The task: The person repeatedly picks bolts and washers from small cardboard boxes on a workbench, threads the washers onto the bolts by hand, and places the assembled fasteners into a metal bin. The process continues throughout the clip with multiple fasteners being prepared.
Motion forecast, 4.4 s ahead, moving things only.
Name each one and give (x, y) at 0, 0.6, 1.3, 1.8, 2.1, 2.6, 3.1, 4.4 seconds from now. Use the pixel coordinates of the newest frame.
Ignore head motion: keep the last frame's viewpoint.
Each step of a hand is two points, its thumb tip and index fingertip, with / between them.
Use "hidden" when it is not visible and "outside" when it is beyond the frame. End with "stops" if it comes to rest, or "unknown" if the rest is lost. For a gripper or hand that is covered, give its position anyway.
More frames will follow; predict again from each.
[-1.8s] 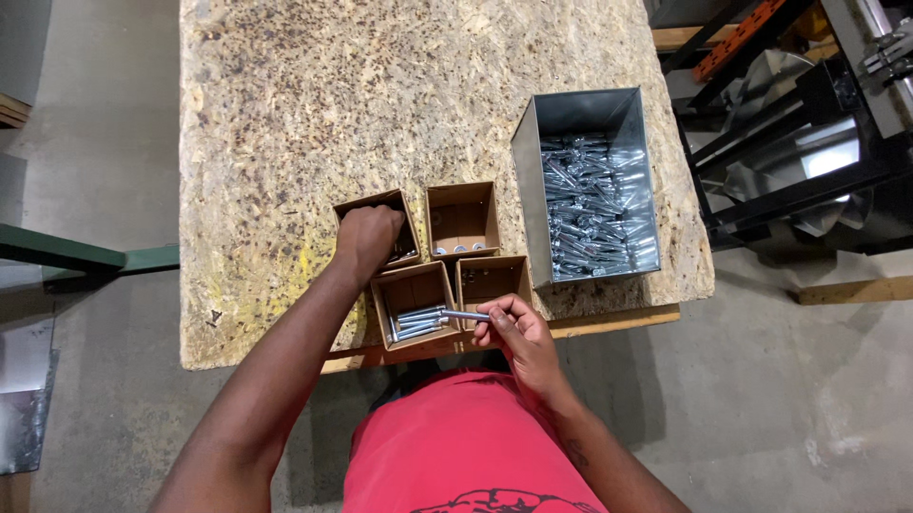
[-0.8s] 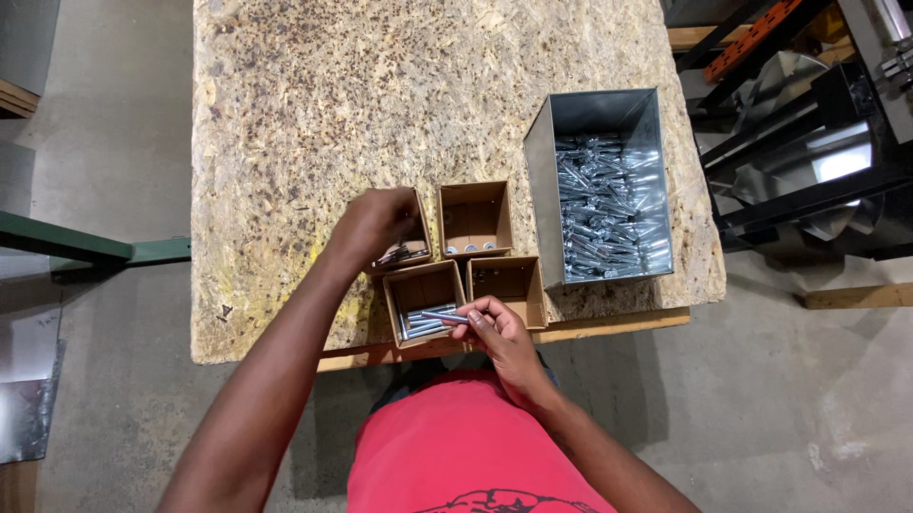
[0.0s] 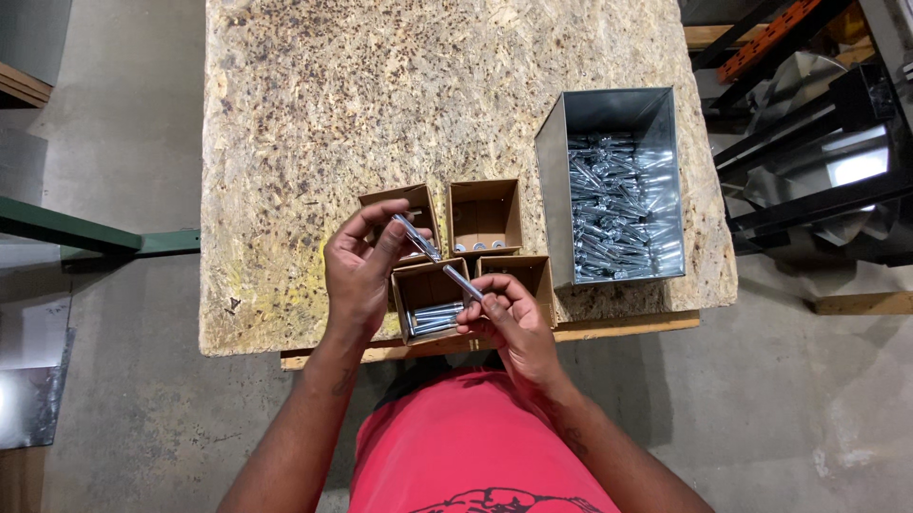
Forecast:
silver bolt: (465, 285) (504, 301) (558, 291) (580, 269) (578, 266) (582, 255) (573, 260) (588, 273)
metal anchor sleeve: (417, 238) (504, 308) (560, 298) (583, 274) (581, 272) (585, 260) (576, 265) (590, 280)
flat metal washer: hidden hidden hidden hidden hidden hidden (569, 224) (583, 264)
small cardboard box: (515, 291) (515, 291) (515, 291) (515, 291) (515, 291) (515, 291) (515, 291) (470, 309)
left hand: (402, 224)/(404, 204) (509, 303)/(508, 275) (478, 222)/(473, 235) (462, 220)/(456, 224) (479, 233)/(482, 245) (468, 236)/(468, 243) (566, 214)/(560, 212) (481, 311)/(482, 320)
right hand: (485, 296)/(472, 285) (517, 297)/(493, 289) (566, 289)/(547, 291) (588, 263)/(570, 268) (586, 260)/(568, 265) (589, 250)/(570, 255) (578, 253)/(563, 257) (594, 267)/(581, 268)

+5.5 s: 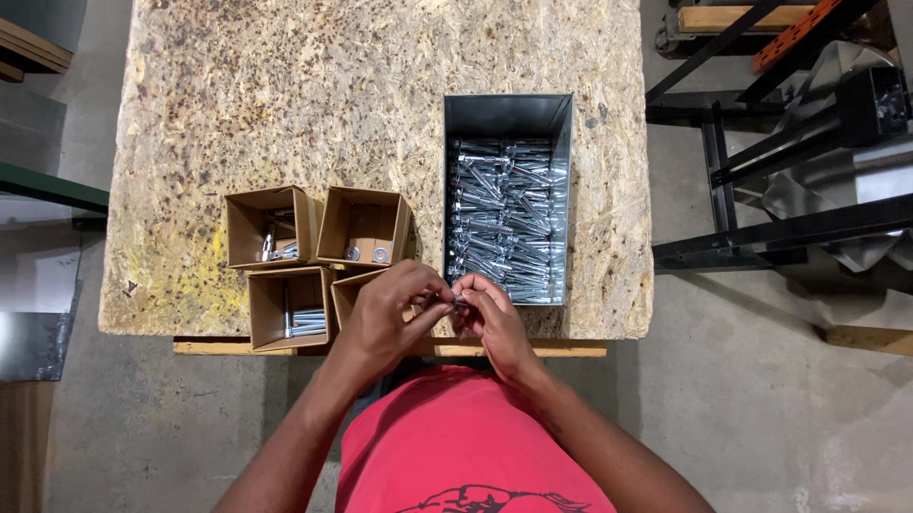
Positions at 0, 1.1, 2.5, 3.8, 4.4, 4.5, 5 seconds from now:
silver bolt: (462, 308) (444, 308) (432, 293) (443, 329) (509, 223) (504, 220) (477, 222)
flat metal washer: (461, 304) (448, 304) (437, 294) hidden (501, 218) hidden hidden
small hex nut: (455, 301) (423, 295) (395, 264) hidden hidden hidden hidden
left hand: (449, 308)/(448, 300) (444, 325)/(459, 315) (423, 298)/(415, 274) (433, 351)/(433, 337) (292, 321)/(298, 311) (292, 317)/(297, 307) (327, 300)/(339, 311)
right hand: (465, 292)/(454, 296) (457, 307)/(449, 312) (458, 292)/(452, 299) (448, 313)/(455, 336) (509, 235)/(507, 223) (505, 229)/(496, 215) (376, 285)/(367, 276)

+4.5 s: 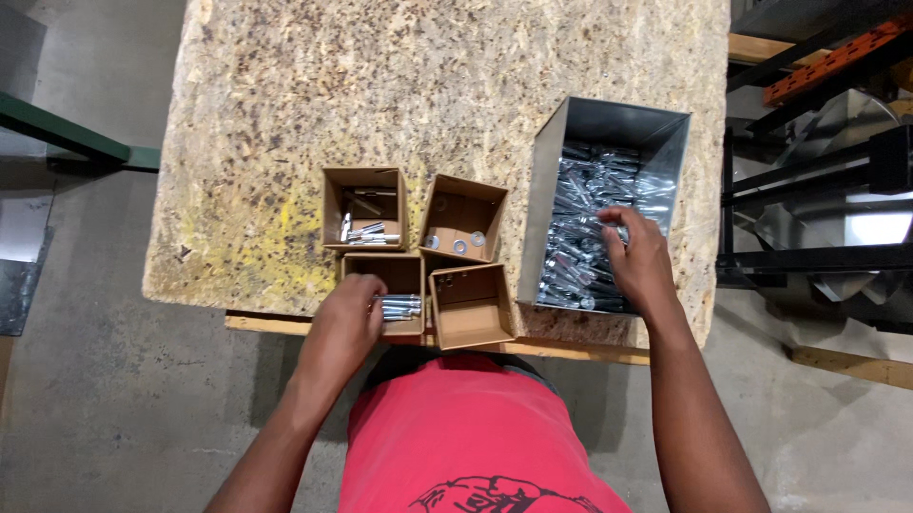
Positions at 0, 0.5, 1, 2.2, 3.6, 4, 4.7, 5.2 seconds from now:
silver bolt: (608, 228) (589, 228) (589, 228) (589, 228) (589, 228) (589, 228) hidden hidden
silver bolt: hidden hidden (405, 298) (415, 287) (400, 291) (411, 290) (504, 304) (553, 316)
metal anchor sleeve: hidden hidden hidden hidden (344, 238) (382, 265) (504, 309) (555, 321)
left hand: (380, 302)/(386, 292) (391, 284)/(400, 296) (386, 308)/(390, 313) (381, 209)/(387, 208) (340, 245)/(344, 203) (379, 269)/(375, 230) (479, 237)/(483, 231) (471, 208)/(470, 219)
right hand: (601, 236)/(594, 221) (486, 280)/(477, 270) (416, 318)/(405, 291) (419, 304)/(408, 283) (403, 312)/(399, 285) (417, 307)/(408, 282) (513, 307)/(506, 296) (561, 319)/(555, 305)

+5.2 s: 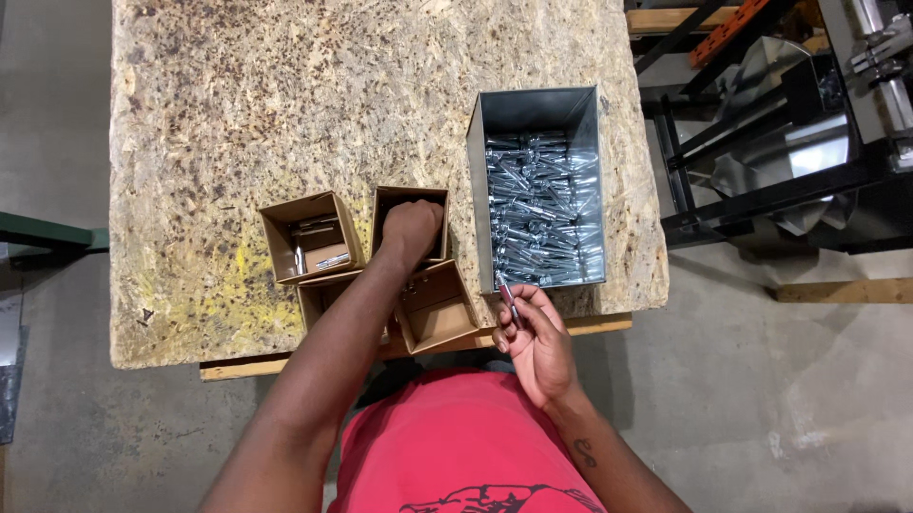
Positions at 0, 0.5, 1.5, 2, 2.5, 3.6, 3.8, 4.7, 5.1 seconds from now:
silver bolt: (509, 302) (502, 285) (499, 290) (491, 303) (486, 296) (495, 297) (493, 296) (516, 294) (515, 296)
metal anchor sleeve: (512, 306) (505, 289) (500, 297) (495, 307) (491, 301) hidden hidden hidden hidden
flat metal washer: hidden hidden (497, 280) (485, 295) (480, 289) (492, 291) (490, 290) (513, 290) (512, 292)
small hex nut: hidden hidden hidden hidden hidden (496, 287) (496, 286) (519, 284) (519, 288)
left hand: (423, 220)/(424, 230) (435, 232)/(434, 225) (434, 302)/(432, 304) (425, 312)/(429, 311) (428, 320)/(426, 317) (490, 285)/(496, 277) (490, 281)/(498, 277) (512, 287)/(529, 272) (513, 301)/(531, 281)
right hand: (516, 303)/(509, 292) (509, 286)/(503, 275) (508, 282)/(502, 275) (496, 292)/(488, 289) (491, 290)/(486, 288) (501, 289)/(496, 287) (502, 287)/(499, 285) (518, 287)/(514, 280) (520, 292)/(517, 287)

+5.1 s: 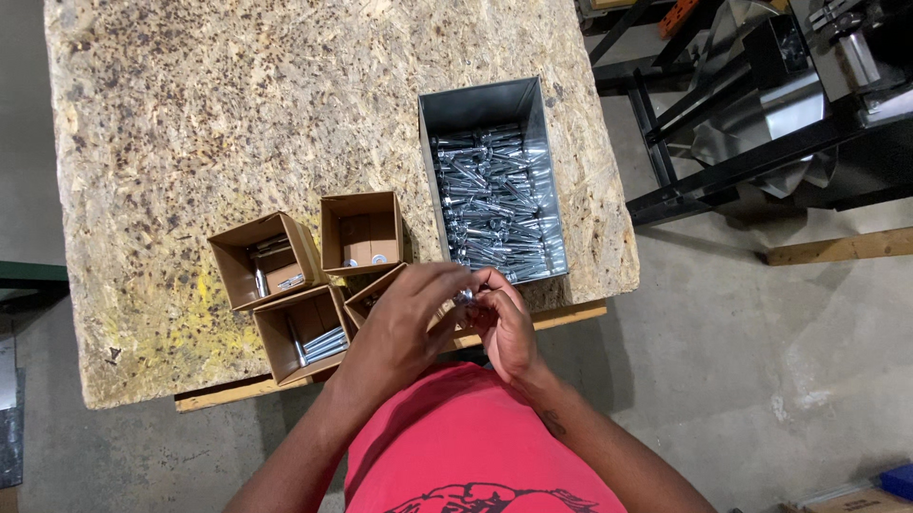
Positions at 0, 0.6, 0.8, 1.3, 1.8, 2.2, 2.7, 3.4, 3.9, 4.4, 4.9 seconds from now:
silver bolt: (468, 301) (484, 310) (487, 308) (486, 315) (476, 320) (478, 342) (498, 239) hidden hidden hidden hidden
flat metal washer: (465, 296) (480, 308) (483, 307) hidden hidden hidden hidden hidden hidden hidden hidden
silver bolt: hidden hidden hidden hidden hidden hidden hidden hidden (320, 325) (361, 312) (358, 326)
left hand: (459, 308)/(475, 287) (485, 306)/(476, 288) (490, 310)/(476, 281) (479, 310)/(478, 305) (473, 326)/(470, 316) (462, 343)/(462, 334) (317, 325)/(316, 316) (334, 327)/(342, 324) (302, 325)/(308, 322) (274, 261)/(268, 259) (286, 269)/(287, 271)
right hand: (478, 294)/(476, 289) (487, 305)/(485, 302) (493, 303)/(489, 302) (490, 307)/(486, 306) (485, 320)/(477, 316) (482, 334)/(479, 345) (492, 242)/(489, 231) (455, 256)/(446, 248) (336, 322)/(314, 298) (358, 331)/(342, 329) (357, 345)/(345, 343)

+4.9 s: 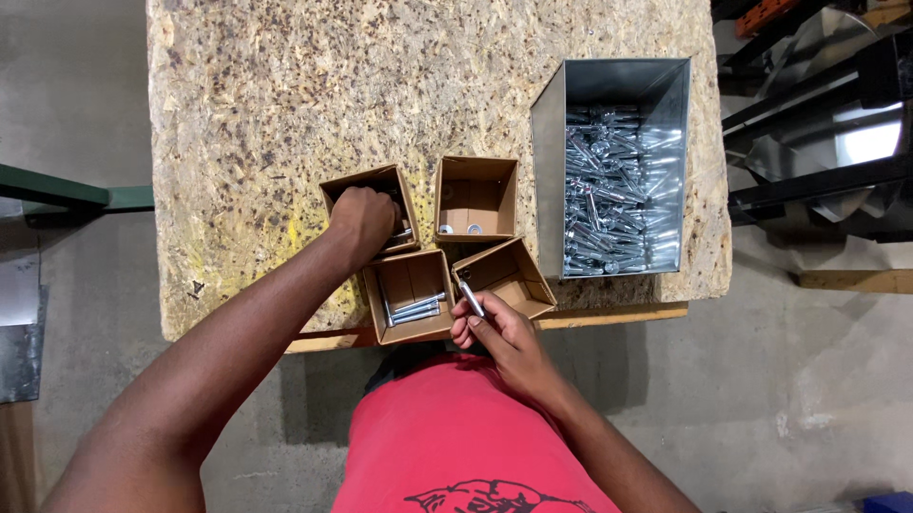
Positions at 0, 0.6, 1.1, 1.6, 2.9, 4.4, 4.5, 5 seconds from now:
silver bolt: (471, 298) (462, 301) (460, 302) (460, 285) (566, 292) (546, 249) (551, 246) (572, 267)
metal anchor sleeve: hidden hidden hidden (395, 208) (569, 296) (549, 253) (554, 250) hidden
left hand: (365, 226)/(365, 229) (375, 207)/(376, 211) (387, 211)/(391, 202) (389, 209)/(390, 174) (440, 208)/(430, 209) (479, 199)/(478, 202) (511, 202)/(502, 205) (564, 241)/(566, 256)
right hand: (470, 317)/(454, 313) (458, 321)/(443, 316) (457, 321)/(442, 315) (462, 304)/(441, 293) (575, 291)/(554, 290) (552, 248)/(532, 251) (558, 246)/(539, 249) (582, 254)/(569, 265)

